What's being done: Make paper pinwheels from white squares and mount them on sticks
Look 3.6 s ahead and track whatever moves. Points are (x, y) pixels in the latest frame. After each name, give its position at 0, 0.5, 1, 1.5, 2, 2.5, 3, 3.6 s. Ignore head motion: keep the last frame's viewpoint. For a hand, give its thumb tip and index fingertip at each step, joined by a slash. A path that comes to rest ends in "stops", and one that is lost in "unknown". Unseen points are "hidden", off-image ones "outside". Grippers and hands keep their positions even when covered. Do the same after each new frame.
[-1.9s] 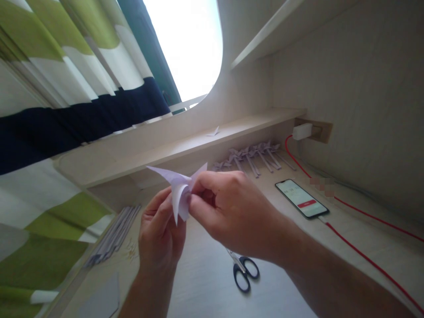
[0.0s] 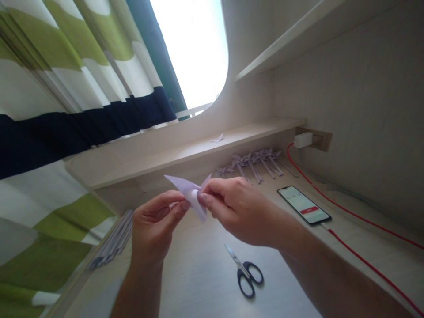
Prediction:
white paper pinwheel head: (192, 193) (191, 195) (193, 193) (194, 193) (196, 193) (199, 194) (204, 210) (210, 265)
left hand: (190, 203)/(187, 195) (193, 205)/(189, 197) (191, 203)/(189, 195) (192, 202)/(193, 195) (196, 205)/(197, 192) (193, 199)/(197, 200) (201, 216)/(204, 219) (209, 275)/(215, 276)
right hand: (200, 195)/(203, 210) (199, 197)/(203, 210) (199, 196)/(200, 206) (201, 194)/(199, 200) (204, 195)/(204, 201) (203, 196)/(205, 204) (207, 215)/(210, 220) (217, 274)/(218, 279)

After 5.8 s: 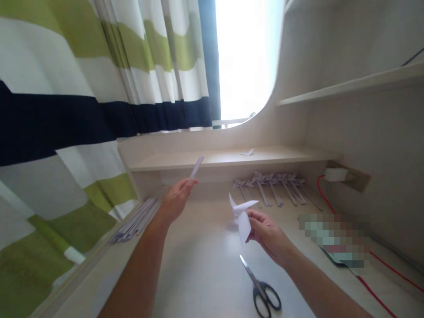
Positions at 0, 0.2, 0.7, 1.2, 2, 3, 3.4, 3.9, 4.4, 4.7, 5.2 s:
white paper pinwheel head: (240, 215) (250, 187) (267, 182) (276, 195) (275, 192) (272, 194) (272, 196) (271, 197) (272, 199) (255, 189) (219, 179)
rolled white paper stick: hidden (211, 167) (244, 190) (254, 210) (230, 210) (255, 231) (260, 236) (261, 237) (261, 241) (248, 236) (222, 225)
right hand: (242, 216)/(241, 223) (251, 191)/(248, 195) (266, 185)/(262, 189) (273, 196)/(268, 204) (273, 192)/(269, 199) (273, 197)/(267, 203) (273, 199)/(268, 205) (269, 200)/(268, 207) (268, 199)/(266, 208) (263, 194)/(265, 201) (218, 235)/(225, 249)

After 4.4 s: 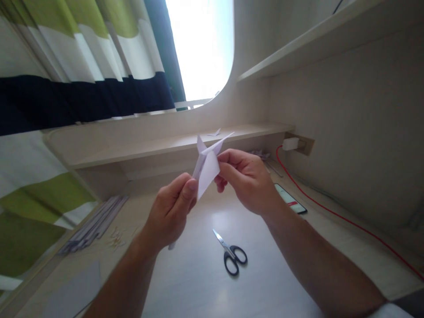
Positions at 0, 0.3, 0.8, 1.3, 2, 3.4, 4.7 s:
white paper pinwheel head: (208, 159) (195, 154) (168, 152) (180, 161) hidden (220, 164) (220, 164)
rolled white paper stick: (187, 200) (182, 200) (172, 198) (186, 200) hidden (228, 177) (228, 177)
stack of white paper squares: (76, 292) (76, 292) (76, 292) (76, 292) (76, 292) (81, 290) (172, 312)
left hand: (195, 182)/(191, 204) (189, 170)/(192, 190) (170, 162)/(177, 178) (180, 173)/(192, 180) (183, 219)/(184, 228) (83, 300)/(87, 294) outside
right hand: (212, 164)/(212, 174) (209, 159)/(216, 168) (179, 214)/(187, 226) (188, 215)/(196, 224) unknown

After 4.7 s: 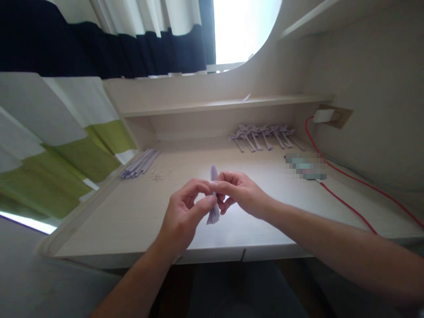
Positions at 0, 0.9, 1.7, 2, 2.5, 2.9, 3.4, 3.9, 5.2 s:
stack of white paper squares: (213, 196) (225, 179) (213, 176) (192, 195) (177, 203) (184, 191) (206, 156) stops
white paper square sheet: hidden hidden (212, 174) (193, 165) (198, 135) (226, 100) (247, 81) (236, 104) (234, 113)
left hand: (215, 196)/(216, 198) (227, 168)/(229, 174) (202, 179)/(202, 182) (182, 172)/(182, 169) (191, 142)/(188, 138) (212, 100)/(211, 86) (225, 113)/(238, 84) (231, 95)/(229, 106) (240, 111)/(237, 109)
right hand: (206, 184)/(217, 193) (221, 162)/(224, 175) (218, 176)/(213, 174) (198, 189)/(200, 188) (189, 196)/(194, 192) (250, 109)/(254, 89) (268, 86)/(264, 78) (251, 110)/(250, 106) (250, 102)/(248, 112)

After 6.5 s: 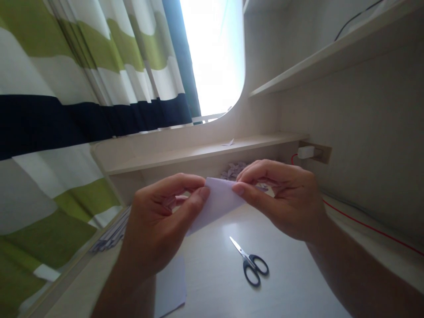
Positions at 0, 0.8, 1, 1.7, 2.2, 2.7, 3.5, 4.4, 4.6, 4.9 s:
white paper square sheet: (215, 200) (216, 199) (217, 198) (222, 201) (220, 189) (221, 185) (215, 182) (225, 209) (236, 223) (236, 221)
left hand: (208, 190)/(209, 189) (208, 188)/(209, 187) (207, 188)/(210, 187) (211, 192)/(217, 189) (205, 186)/(205, 178) (204, 183)/(202, 175) (202, 178)/(199, 172) (220, 207)/(220, 205) (235, 219)/(237, 220) (234, 220)/(236, 220)
right hand: (232, 189)/(238, 190) (234, 192)/(245, 186) (233, 193)/(241, 184) (231, 193)/(235, 197) (238, 188)/(240, 182) (241, 181)/(245, 175) (248, 174)/(247, 174) (248, 221)/(242, 207) (242, 227)/(239, 221) (242, 219)/(241, 220)

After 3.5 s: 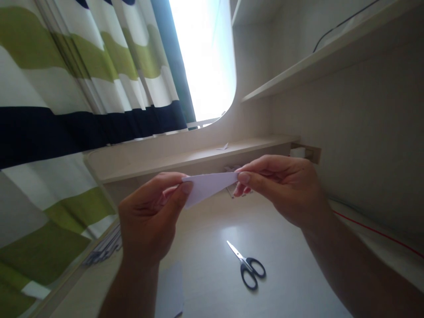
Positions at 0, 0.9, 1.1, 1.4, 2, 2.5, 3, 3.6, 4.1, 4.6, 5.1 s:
white paper square sheet: (205, 186) (220, 213) (231, 226) (231, 224) (210, 185) (211, 191) (213, 195) (212, 195) (204, 204) (212, 194) (222, 211)
left hand: (193, 183)/(189, 178) (215, 210)/(215, 209) (230, 222)/(232, 223) (229, 223)/(231, 223) (202, 191)/(201, 183) (213, 197)/(210, 187) (205, 192)/(206, 192) (194, 184)/(194, 185) (200, 187)/(196, 185) unknown
right hand: (235, 178)/(235, 177) (243, 223)/(237, 210) (237, 230)/(234, 223) (237, 222)/(236, 223) (222, 180)/(220, 182) (220, 188)/(218, 186) (218, 187)/(219, 189) (215, 193)/(217, 190) (206, 204)/(213, 206) (218, 197)/(222, 197) (213, 190)/(215, 193)

